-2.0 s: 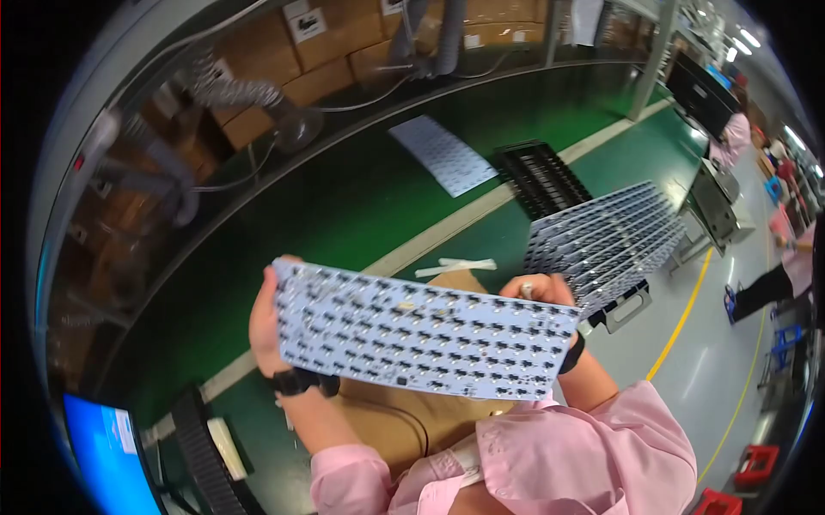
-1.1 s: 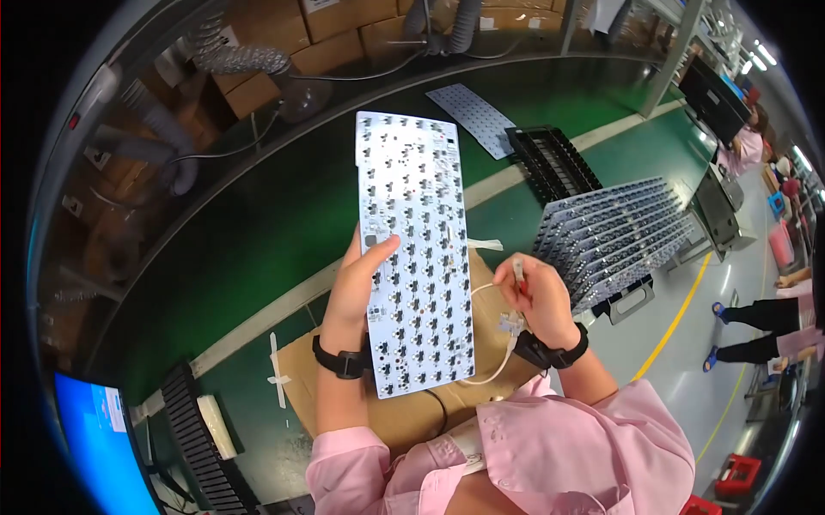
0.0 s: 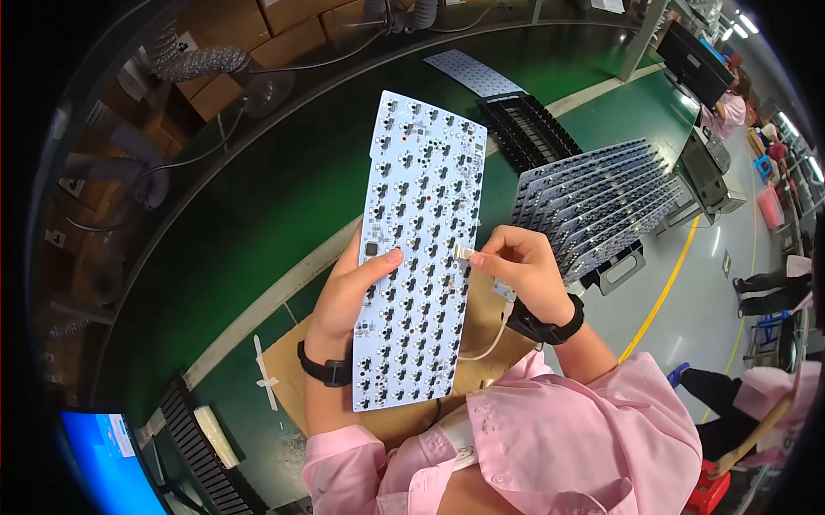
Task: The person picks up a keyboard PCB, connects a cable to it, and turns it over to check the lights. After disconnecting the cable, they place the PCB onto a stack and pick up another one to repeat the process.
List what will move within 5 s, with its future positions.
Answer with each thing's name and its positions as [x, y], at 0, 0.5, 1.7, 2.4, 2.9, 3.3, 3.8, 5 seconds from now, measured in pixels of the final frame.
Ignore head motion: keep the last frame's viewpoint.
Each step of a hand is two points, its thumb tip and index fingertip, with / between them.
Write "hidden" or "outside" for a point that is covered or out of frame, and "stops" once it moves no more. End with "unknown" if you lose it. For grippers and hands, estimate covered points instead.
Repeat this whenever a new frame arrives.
white keyboard PCB: [419, 251] [426, 254] [423, 244] [429, 283] [465, 201] [451, 195] [453, 191] [462, 188]
white cable with connector: [491, 348] [496, 345] [486, 332] [467, 254] [451, 353] stops
left hand: [399, 251]/[399, 204] [408, 257]/[408, 208] [408, 263]/[400, 208] [352, 239]/[391, 215] [299, 211]/[323, 192] [300, 217]/[317, 199] [304, 218]/[320, 201] [313, 218]/[331, 201]
right hand: [480, 259]/[487, 266] [483, 262]/[492, 266] [471, 255]/[493, 268] [465, 250]/[469, 247] [472, 255]/[474, 280] [468, 246]/[468, 266] [471, 245]/[473, 266] [474, 245]/[482, 266]

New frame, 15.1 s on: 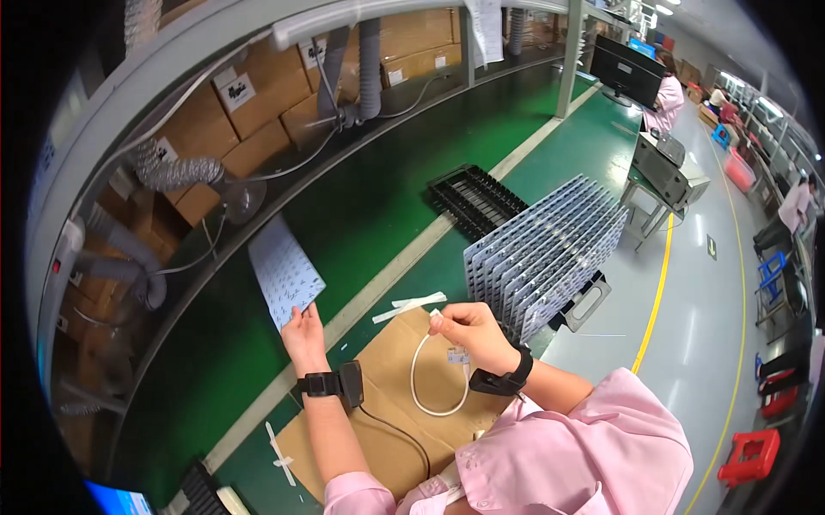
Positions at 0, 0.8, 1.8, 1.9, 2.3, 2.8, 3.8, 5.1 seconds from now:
white keyboard PCB: [285, 269] [302, 225] stops
white keyboard PCB: hidden [518, 222] [326, 273] [330, 295] [316, 300] [314, 329] [380, 333] [397, 344]
white cable with connector: [427, 409] [436, 414] [430, 414] [424, 414] [424, 420] [429, 428] [459, 378] [420, 402]
left hand: [290, 308]/[285, 295] [455, 264]/[463, 252] [218, 328]/[237, 308] [214, 337]/[233, 319] [203, 356]/[235, 308] [272, 316]/[284, 294] [365, 326]/[369, 294] [331, 303]/[372, 294]
right hand: [434, 319]/[433, 336] [431, 354]/[434, 364] [452, 307]/[446, 315] [454, 293]/[449, 298] [462, 301]/[462, 309] [444, 319]/[437, 333] [430, 319]/[437, 315] [427, 315]/[423, 310]

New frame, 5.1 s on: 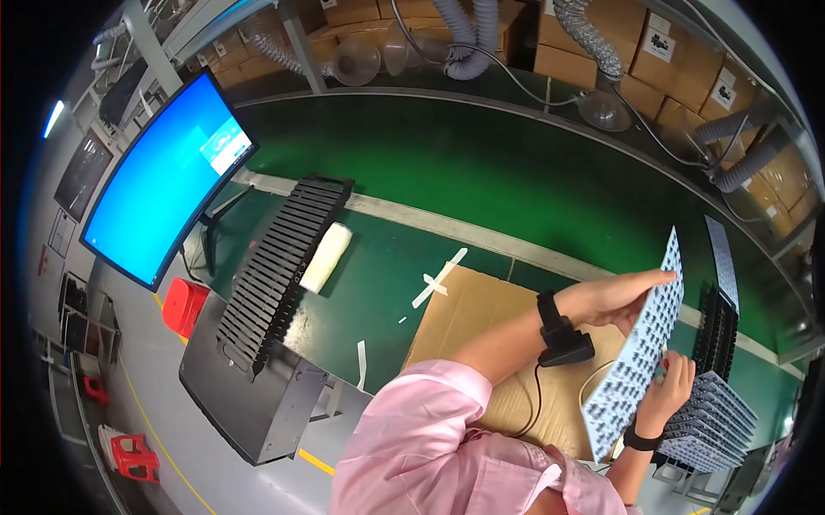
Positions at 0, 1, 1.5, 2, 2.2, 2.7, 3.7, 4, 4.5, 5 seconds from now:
white keyboard PCB: [641, 348] [697, 326] stops
white cable with connector: [584, 389] [585, 409] [589, 406] stops
left hand: [671, 281]/[674, 306] [635, 226]/[650, 240] [640, 233]/[657, 249] [659, 276]/[657, 261] [661, 290]/[660, 268] [660, 286]/[660, 266] [654, 286]/[654, 262] [659, 286]/[656, 262] [655, 287]/[656, 261] [652, 282]/[652, 259]
right hand: [668, 359]/[669, 353] [678, 368]/[666, 375] [674, 368]/[663, 374] [673, 365]/[663, 370] [672, 364]/[661, 371] [672, 364]/[660, 372] stops

